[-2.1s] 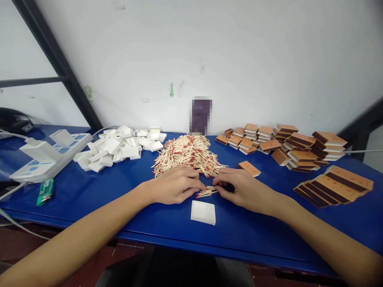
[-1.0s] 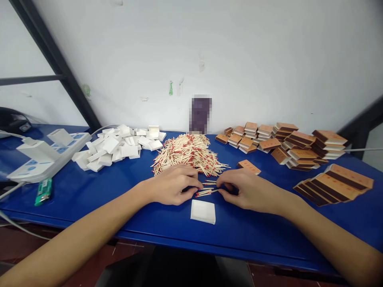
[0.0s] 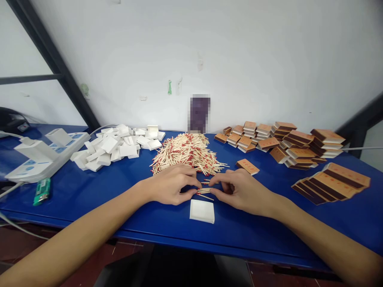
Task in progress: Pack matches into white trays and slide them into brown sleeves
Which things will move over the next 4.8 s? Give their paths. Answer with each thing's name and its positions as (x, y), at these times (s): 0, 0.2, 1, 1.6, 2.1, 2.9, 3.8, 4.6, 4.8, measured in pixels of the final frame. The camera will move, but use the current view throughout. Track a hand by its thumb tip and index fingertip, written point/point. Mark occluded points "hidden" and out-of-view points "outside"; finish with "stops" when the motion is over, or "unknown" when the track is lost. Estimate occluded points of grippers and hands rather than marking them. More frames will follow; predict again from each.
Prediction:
small bunch of red-tipped matches: (204, 191) (204, 192) (206, 194) (206, 194) (204, 194) (208, 195) (203, 206) (205, 213) (205, 213)
left hand: (196, 191)/(201, 191) (192, 188)/(200, 190) (195, 193)/(199, 192) (195, 189)/(200, 191) (201, 231)/(191, 201) (199, 223)/(191, 201) (204, 224)/(191, 200) (203, 225)/(193, 200) (203, 211)/(194, 198)
right hand: (210, 191)/(208, 190) (210, 197)/(203, 188) (217, 193)/(210, 194) (213, 196)/(212, 196) (211, 193)/(210, 197) (216, 197)/(218, 198) (212, 209)/(210, 210) (207, 200)/(213, 208) (214, 182)/(213, 184)

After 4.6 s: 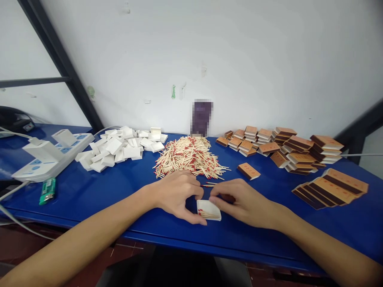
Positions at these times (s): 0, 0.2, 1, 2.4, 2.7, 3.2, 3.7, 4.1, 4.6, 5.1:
small bunch of red-tipped matches: (209, 185) (209, 185) (206, 192) (210, 192) (209, 191) (210, 190) (209, 190) (209, 189) (209, 197) (208, 212)
left hand: (206, 227)/(196, 203) (206, 214)/(197, 200) (204, 174)/(204, 173) (204, 191)/(207, 185) (197, 189)/(198, 189) (203, 190)/(202, 189) (208, 195)/(204, 189) (206, 191)/(203, 191) (205, 198)/(203, 197) (202, 190)/(199, 195)
right hand: (210, 203)/(215, 211) (217, 185)/(215, 187) (216, 192)/(215, 195) (217, 189)/(211, 191) (217, 191)/(212, 193) (214, 192)/(209, 192) (214, 189)/(208, 190) (214, 190)/(208, 192) (216, 198)/(213, 203) (215, 212)/(210, 214)

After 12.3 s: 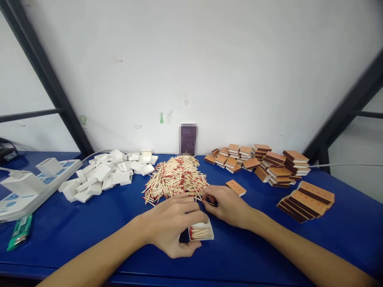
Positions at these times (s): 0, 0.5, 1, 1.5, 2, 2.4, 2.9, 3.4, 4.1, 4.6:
small bunch of red-tipped matches: hidden hidden (201, 210) (201, 199) (198, 200) (199, 196) (197, 197) (196, 198) (201, 199) (198, 212)
left hand: (196, 239)/(203, 224) (194, 207)/(198, 204) (192, 203)/(201, 200) (193, 202)/(194, 202) (196, 202)/(196, 205) (196, 194)/(194, 202) (198, 192)/(199, 200) (197, 204)/(200, 181) (198, 208)/(203, 197) (194, 207)/(195, 206)
right hand: (206, 201)/(206, 204) (210, 202)/(210, 205) (209, 210)/(212, 215) (208, 193)/(207, 195) (206, 200)/(201, 199) (206, 193)/(207, 193) (200, 198)/(199, 195) (203, 195)/(202, 197) (208, 199)/(205, 200) (206, 211)/(203, 216)

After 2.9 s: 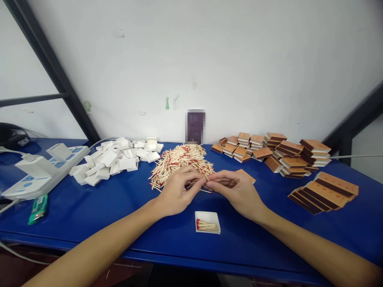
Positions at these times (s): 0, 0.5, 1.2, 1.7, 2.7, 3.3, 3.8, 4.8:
small bunch of red-tipped matches: (206, 183) (203, 185) (208, 186) (205, 198) (206, 203) stops
left hand: (205, 179)/(206, 187) (203, 192)/(207, 168) (204, 194)/(210, 185) (201, 194)/(201, 193) (198, 189)/(193, 189) (204, 188)/(203, 190) (200, 182)/(202, 185) (197, 187)/(198, 188)
right hand: (207, 185)/(205, 182) (210, 183)/(209, 184) (215, 186)/(212, 188) (212, 198)/(209, 203) (213, 192)/(217, 197) (209, 185)/(208, 188) (209, 191)/(209, 196) (210, 193)/(210, 198)

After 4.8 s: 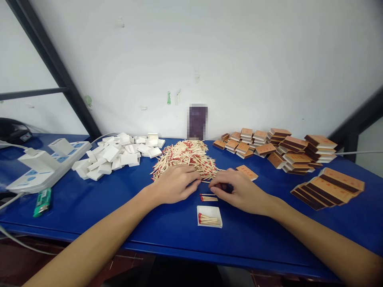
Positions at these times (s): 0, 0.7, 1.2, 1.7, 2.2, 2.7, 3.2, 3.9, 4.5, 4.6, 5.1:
left hand: (199, 182)/(199, 183) (203, 192)/(204, 193) (203, 185)/(205, 178) (199, 182)/(203, 177) (196, 174)/(200, 173) (198, 178)/(204, 173) (201, 182)/(199, 182) (196, 178)/(194, 184) (198, 187)/(196, 189) stops
right hand: (211, 188)/(211, 193) (215, 180)/(214, 183) (216, 176)/(214, 176) (216, 174)/(215, 175) (216, 172)/(216, 173) (215, 179)/(215, 180) (214, 183)/(213, 184) (212, 191)/(213, 196) (218, 183)/(214, 186) (220, 186)/(214, 188) (221, 188)/(222, 191)

